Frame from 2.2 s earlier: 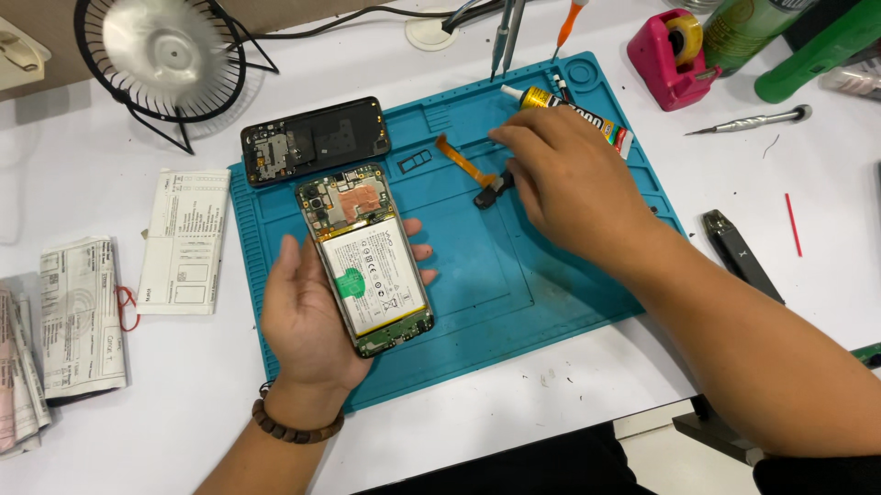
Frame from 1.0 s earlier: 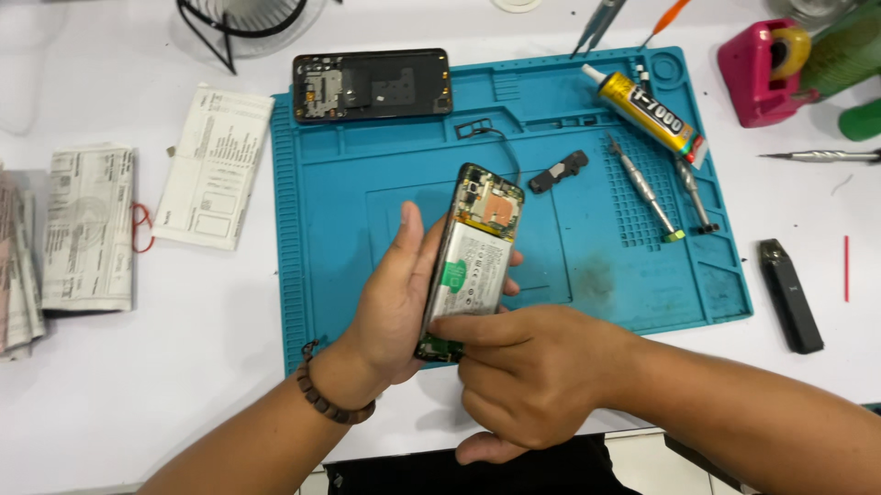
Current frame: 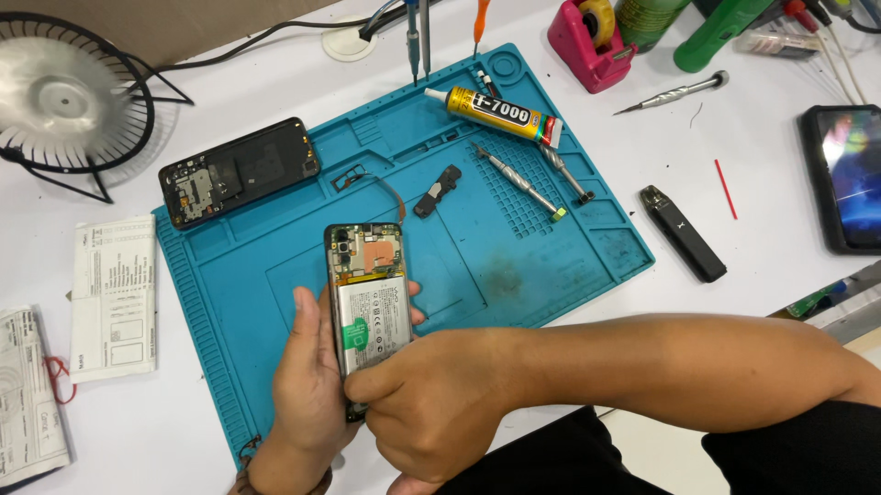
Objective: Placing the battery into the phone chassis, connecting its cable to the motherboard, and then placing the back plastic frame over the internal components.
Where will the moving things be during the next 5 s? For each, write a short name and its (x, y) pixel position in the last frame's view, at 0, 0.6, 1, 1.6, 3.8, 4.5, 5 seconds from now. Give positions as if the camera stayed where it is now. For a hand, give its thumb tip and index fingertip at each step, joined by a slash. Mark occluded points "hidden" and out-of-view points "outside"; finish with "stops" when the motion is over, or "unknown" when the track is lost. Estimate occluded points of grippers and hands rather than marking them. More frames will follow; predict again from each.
open phone chassis: (369, 316) (298, 307) (269, 299) (276, 301) (282, 295) (248, 325) (277, 317)
silver phone battery: (373, 322) (304, 321) (272, 314) (277, 318) (289, 310) (231, 357) (267, 340)
left hand: (297, 290)/(388, 264) (235, 298)/(302, 239) (195, 295)/(261, 232) (201, 294)/(273, 232) (210, 288)/(282, 231) (161, 325)/(250, 262) (205, 314)/(291, 260)
right hand: outside/(407, 425) (592, 164)/(598, 155) (479, 233)/(485, 212) (449, 201)/(447, 188) unknown

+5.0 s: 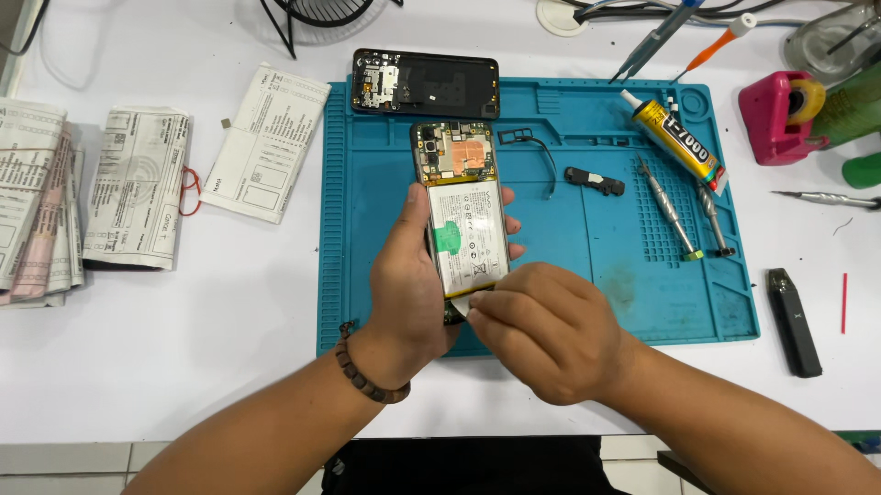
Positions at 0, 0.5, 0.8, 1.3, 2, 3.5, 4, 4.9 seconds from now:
open phone chassis: (461, 221) (449, 220) (450, 219) (456, 222) (464, 213) (491, 213) (504, 214) (493, 222)
silver phone battery: (467, 235) (463, 229) (464, 229) (486, 230) (642, 167) (559, 311) stops
orange flex cable: (551, 162) (551, 162) (551, 162) (551, 162) (551, 162) (535, 162) (519, 221) (514, 259)
thin metal pry pick: (463, 305) (457, 293) (463, 294) (542, 241) (650, 169) (572, 266) hidden hidden
left hand: (413, 187)/(492, 177) (398, 186)/(480, 177) (398, 187)/(478, 172) (404, 190)/(487, 183) (424, 171)/(479, 152) (477, 205)/(480, 146) (509, 226)/(490, 159) (510, 213)/(494, 178)
right hand: (482, 325)/(480, 319) (473, 335)/(462, 316) (487, 326)/(472, 302) (494, 320)/(493, 299) (666, 165)/(688, 170) (576, 170)/(569, 158) (539, 239)/(538, 211) (529, 268)/(526, 253)

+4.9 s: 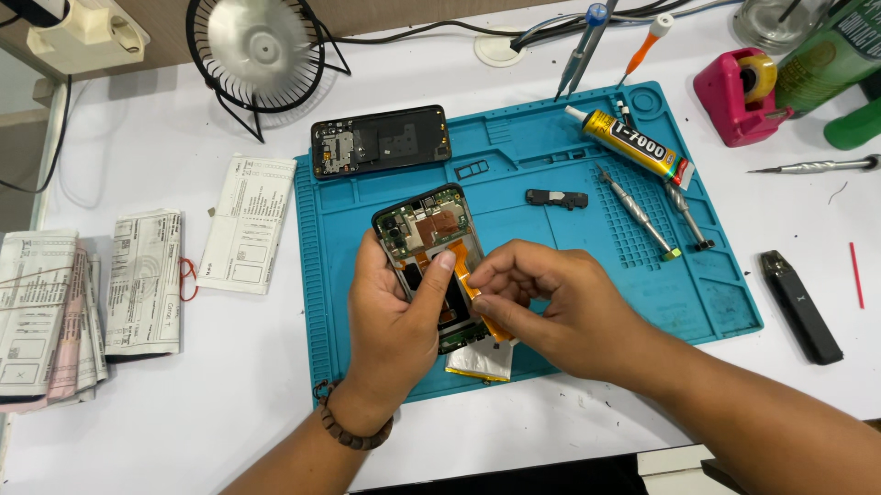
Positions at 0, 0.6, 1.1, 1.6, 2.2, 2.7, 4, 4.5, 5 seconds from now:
orange flex cable: (475, 293) (476, 301) (475, 307) (469, 307) (465, 308) (462, 309) stops
left hand: (446, 256)/(429, 225) (454, 260)/(433, 236) (458, 263)/(433, 238) (452, 261)/(430, 242) (449, 260)/(426, 243) (448, 261)/(427, 244) (451, 263)/(434, 246) stops
right hand: (476, 304)/(472, 290) (476, 305)/(471, 289) (472, 310)/(463, 293) (468, 316)/(468, 305) (467, 320)/(465, 309) (466, 324)/(463, 315) (463, 328)/(463, 317) stops

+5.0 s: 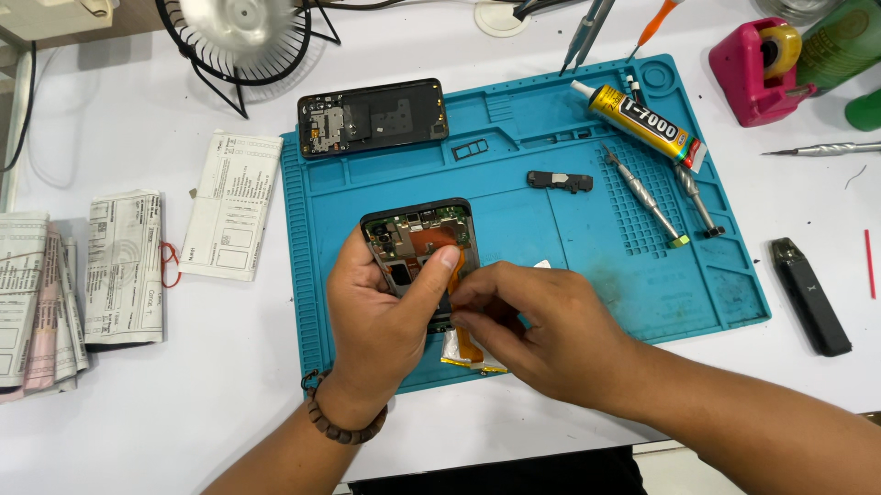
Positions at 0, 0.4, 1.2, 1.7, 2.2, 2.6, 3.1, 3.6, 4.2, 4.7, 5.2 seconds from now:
open phone chassis: (421, 265) (423, 266) (396, 252) (412, 261) (415, 261) (405, 245) (423, 241) (395, 236) (397, 240) (401, 236) (384, 234)
orange flex cable: (457, 308) (457, 308) (426, 283) (445, 293) (454, 290) (440, 253) (459, 242) (429, 233) (428, 234) (432, 231) (410, 226)
left hand: (448, 252)/(431, 237) (449, 253)/(432, 236) (411, 226)/(392, 215) (431, 237)/(411, 217) (427, 234)/(408, 217) (392, 222)/(372, 222) (437, 246)/(395, 205) (438, 245)/(409, 204) (438, 248)/(401, 198) (445, 253)/(399, 202) (426, 245)/(367, 186)
right hand: (459, 322)/(462, 309) (459, 323)/(461, 308) (474, 286)/(467, 245) (472, 290)/(460, 254) (476, 280)/(462, 246) (480, 293)/(469, 240) (485, 271)/(486, 227) (495, 268)/(480, 229) (491, 272)/(481, 234) (490, 271)/(489, 238) (477, 303)/(474, 263)

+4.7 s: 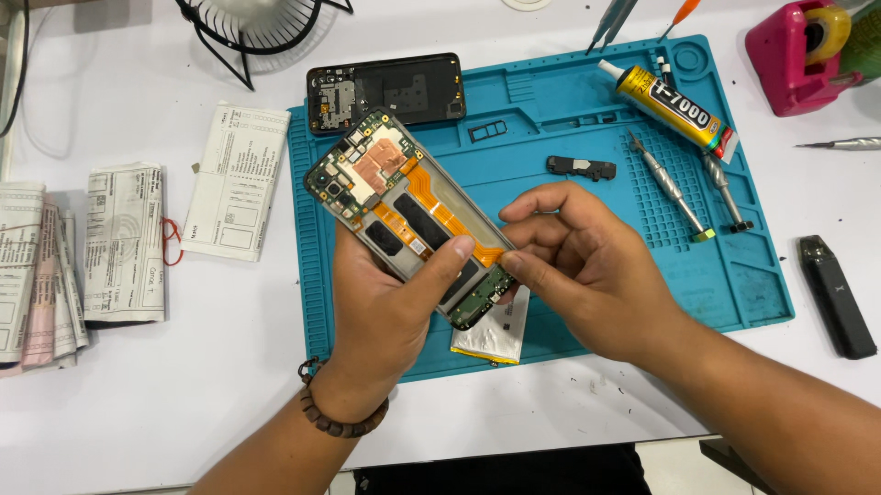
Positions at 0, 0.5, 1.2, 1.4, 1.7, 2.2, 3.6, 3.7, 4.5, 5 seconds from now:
open phone chassis: (416, 220) (398, 217) (399, 217) (402, 220) (402, 220) (399, 226) (481, 256) (500, 266) stops
orange flex cable: (449, 216) (426, 210) (427, 209) (429, 210) (430, 210) (430, 213) (514, 264) (527, 276) (532, 282) (527, 283)
left hand: (463, 240)/(414, 184) (443, 231)/(381, 166) (440, 230)/(387, 173) (443, 231)/(390, 173) (443, 230)/(393, 173) (435, 230)/(405, 192) (508, 285)/(497, 237) (520, 296)/(516, 244) (529, 301)/(524, 248) (527, 304)/(517, 255)
right hand: (509, 260)/(509, 225) (495, 293)/(494, 251) (493, 282)/(494, 253) (496, 277)/(496, 251) (501, 273)/(495, 250) (498, 281)/(492, 256) (541, 248)/(514, 213) (543, 244)/(520, 242) (545, 251)/(522, 243) (536, 247)/(516, 249)

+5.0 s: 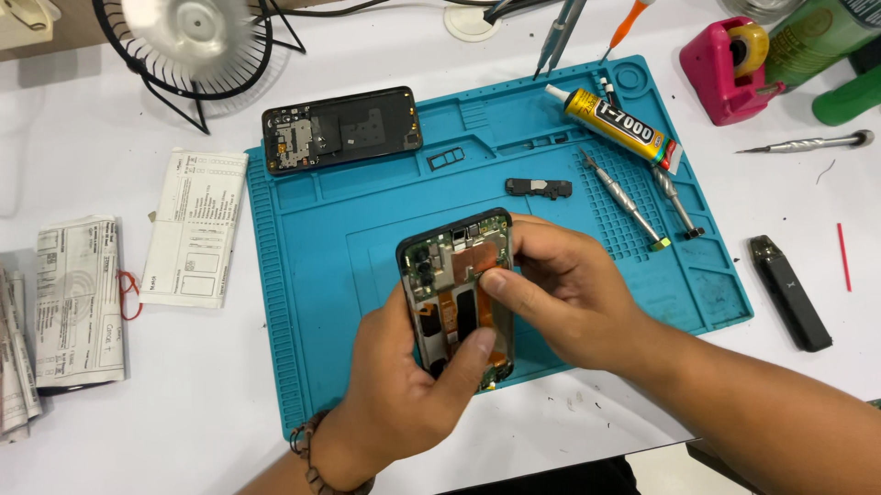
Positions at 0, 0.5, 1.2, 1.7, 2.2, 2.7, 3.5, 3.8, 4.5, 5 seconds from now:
open phone chassis: (457, 298) (450, 296) (445, 296) (453, 299) (460, 302) (458, 307) (449, 352) (460, 374) (475, 414) (478, 417)
left hand: (487, 332)/(476, 282) (460, 321)/(462, 278) (455, 326)/(458, 270) (459, 329)/(459, 274) (463, 331)/(466, 288) (453, 328)/(461, 299) (472, 357)/(457, 326) (478, 378)/(461, 342) (442, 407)/(456, 374) (452, 406)/(459, 372)
right hand: (489, 275)/(472, 278) (489, 277)/(499, 264) (492, 275)/(484, 271) (492, 276)/(485, 278) (493, 276)/(497, 283) (501, 288)/(505, 293) (506, 346)/(534, 323) (512, 363)/(538, 345) (530, 397)/(525, 348) (526, 378)/(512, 351)

